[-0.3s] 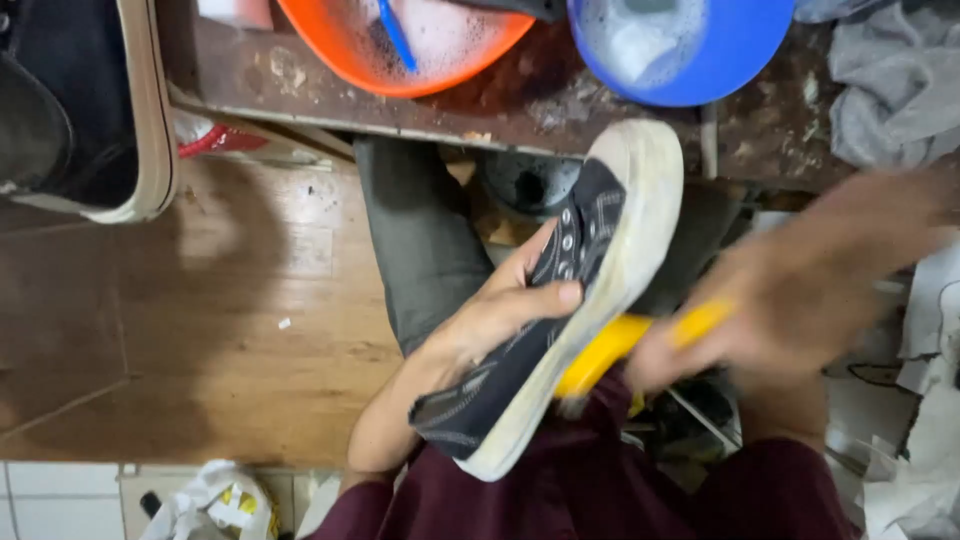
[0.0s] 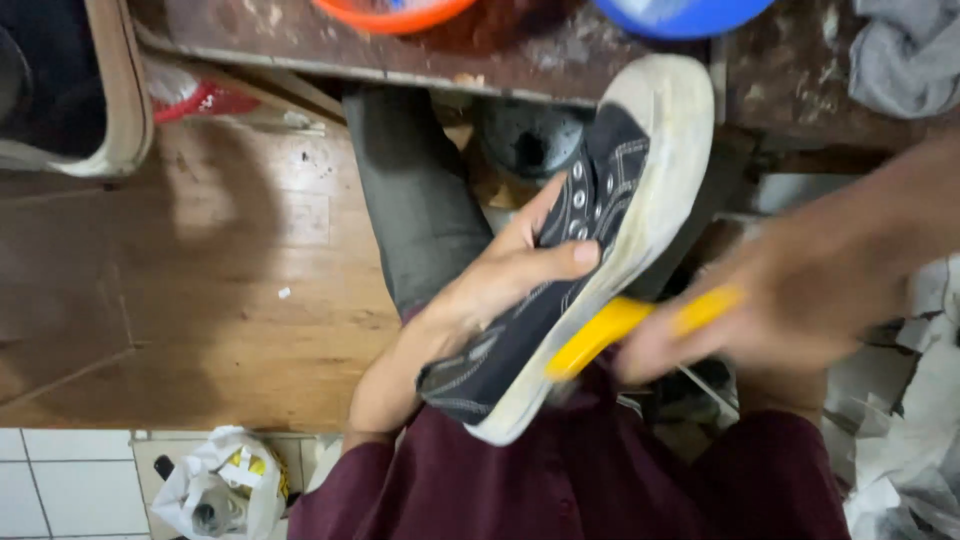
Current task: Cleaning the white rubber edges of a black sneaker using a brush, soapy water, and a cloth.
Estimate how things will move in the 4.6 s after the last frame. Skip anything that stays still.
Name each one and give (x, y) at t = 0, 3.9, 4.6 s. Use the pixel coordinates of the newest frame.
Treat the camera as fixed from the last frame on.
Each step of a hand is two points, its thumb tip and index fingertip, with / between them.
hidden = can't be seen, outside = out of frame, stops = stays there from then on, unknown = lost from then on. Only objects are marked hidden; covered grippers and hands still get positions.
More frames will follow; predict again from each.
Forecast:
black sneaker with white rubber edges: (578, 255) (620, 347) (619, 360)
yellow scrub brush: (630, 322) (728, 300) (762, 333)
left hand: (596, 263)/(610, 182) (653, 368)/(670, 267) (649, 385)/(662, 261)
right hand: (668, 307)/(762, 280) (862, 272)/(847, 287) (835, 344)/(947, 341)

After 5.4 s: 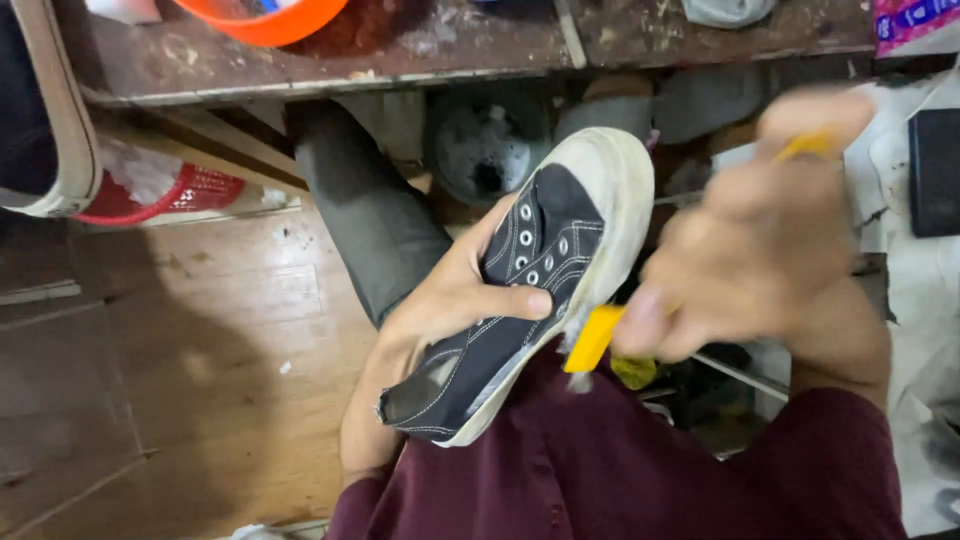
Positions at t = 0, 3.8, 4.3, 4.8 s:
black sneaker with white rubber edges: (528, 293) (527, 275) (507, 251) (465, 221)
yellow scrub brush: (612, 322) (630, 241) (538, 336) (648, 169)
left hand: (551, 297)/(553, 186) (540, 273)/(536, 186) (508, 250)/(523, 171) (434, 188)/(450, 134)
right hand: (675, 252)/(759, 214) (731, 179)/(748, 173) (673, 264)/(758, 132) (735, 99)/(759, 115)

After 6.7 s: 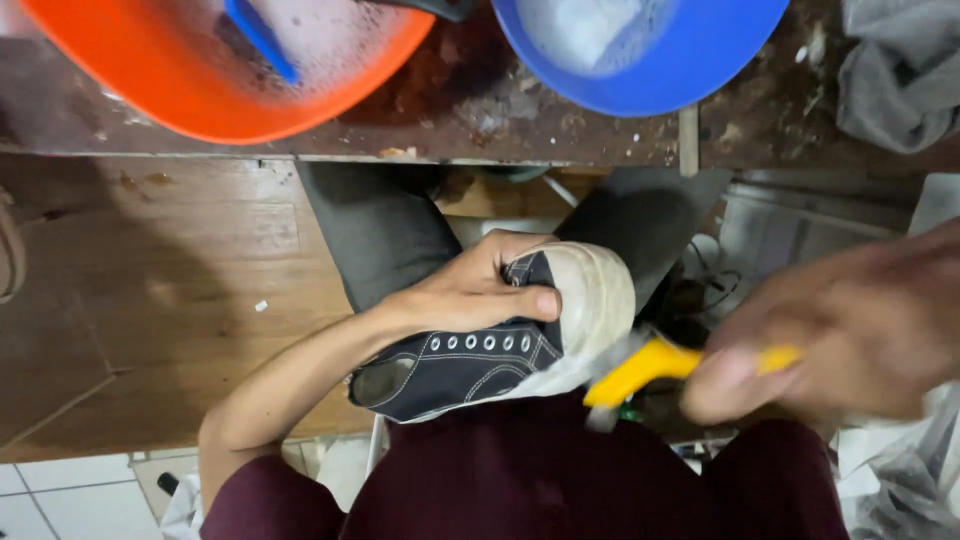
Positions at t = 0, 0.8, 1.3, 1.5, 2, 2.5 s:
black sneaker with white rubber edges: (502, 337) (542, 325) (554, 321) (555, 324) (553, 320) (567, 328)
yellow scrub brush: (667, 361) (634, 387) (706, 324) (707, 335) (702, 325) (691, 382)
left hand: (559, 302)/(566, 291) (590, 295)/(590, 289) (606, 284)/(595, 292) (613, 283)/(589, 290) (607, 284)/(605, 289) (618, 315)/(609, 274)
right hand: (714, 387)/(760, 356) (776, 348)/(768, 374) (734, 322)/(706, 297) (757, 389)/(808, 291) (771, 301)/(826, 283) (764, 373)/(817, 294)

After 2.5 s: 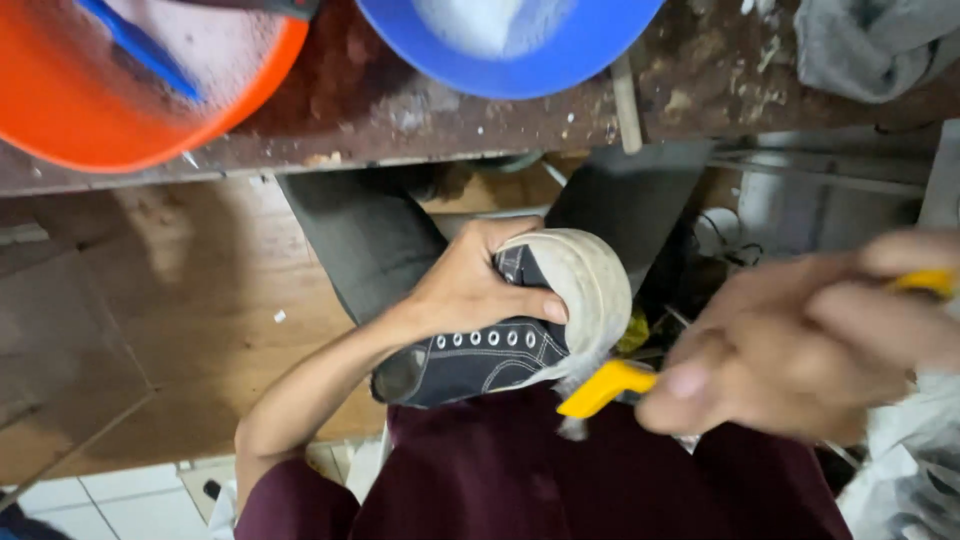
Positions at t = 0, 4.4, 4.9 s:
black sneaker with white rubber edges: (518, 327) (485, 298) (482, 296)
yellow scrub brush: (627, 380) (578, 379) (580, 374)
left hand: (566, 311)/(560, 268) (534, 309)/(511, 253) (532, 295)/(513, 252)
right hand: (700, 365)/(750, 278) (700, 393)/(703, 404) (663, 356)/(739, 331)

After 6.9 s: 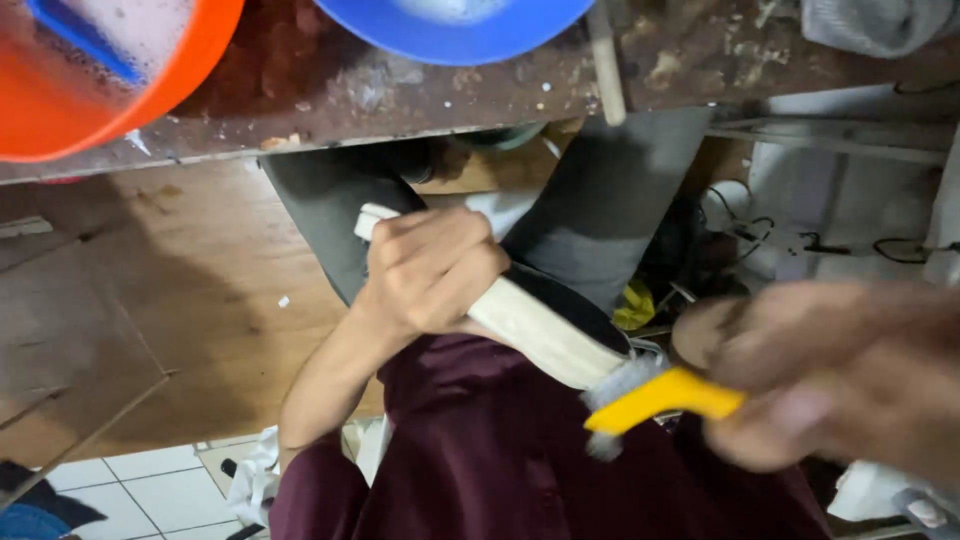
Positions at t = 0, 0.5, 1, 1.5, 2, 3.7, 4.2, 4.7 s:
black sneaker with white rubber edges: (518, 312) (511, 337) (487, 280) (463, 389) (493, 507) (544, 469) (552, 495) (535, 504)
yellow scrub brush: (672, 393) (693, 383) (795, 312) (692, 398) outside outside outside outside
left hand: (507, 318)/(483, 275) (460, 296)/(475, 320) (499, 306)/(439, 266) (460, 409)/(394, 380) outside/(426, 529) (491, 499)/(462, 494) (493, 525)/(478, 524) outside/(469, 522)
right hand: (760, 421)/(730, 381) (813, 388)/(766, 365) (885, 298)/(835, 295) (757, 420)/(743, 417) outside outside outside outside

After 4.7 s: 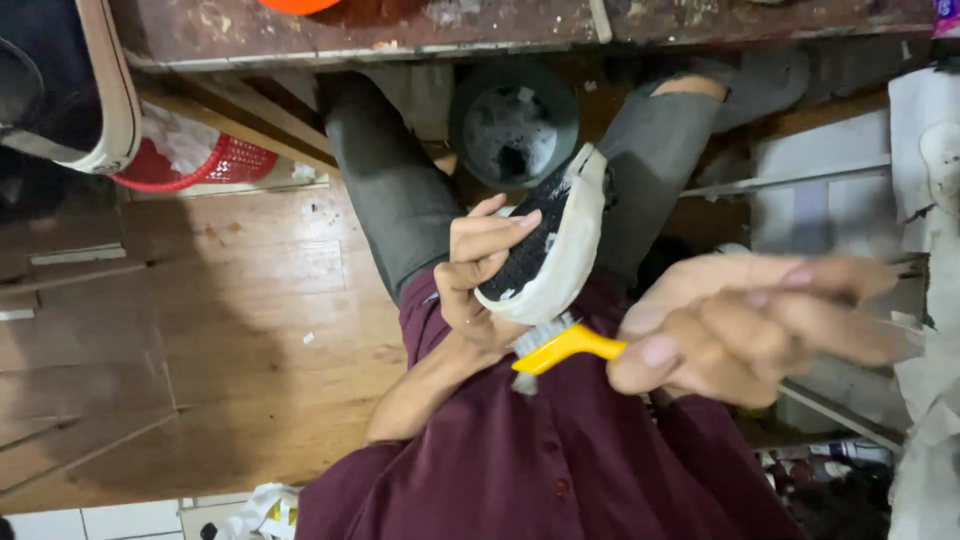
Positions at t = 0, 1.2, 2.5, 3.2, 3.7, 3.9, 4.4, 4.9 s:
black sneaker with white rubber edges: (552, 240) (554, 242) (564, 253) (548, 247) (541, 248) (542, 251) (510, 237) (456, 202)
yellow scrub brush: (576, 343) (606, 307) (617, 350) (572, 340) (625, 275) (619, 263) (620, 183) (744, 154)
left hand: (532, 284)/(498, 263) (507, 288)/(494, 274) (550, 299)/(509, 290) (514, 292)/(496, 272) (525, 274)/(491, 279) (508, 278)/(482, 285) (487, 245)/(471, 231) (402, 191)/(347, 128)
right hand: (699, 307)/(745, 305) (710, 209)/(703, 229) (720, 238)/(759, 291) (695, 317)/(702, 323) (713, 251)/(789, 188) (693, 188)/(697, 225) (732, 94)/(713, 176) (752, 177)/(711, 181)

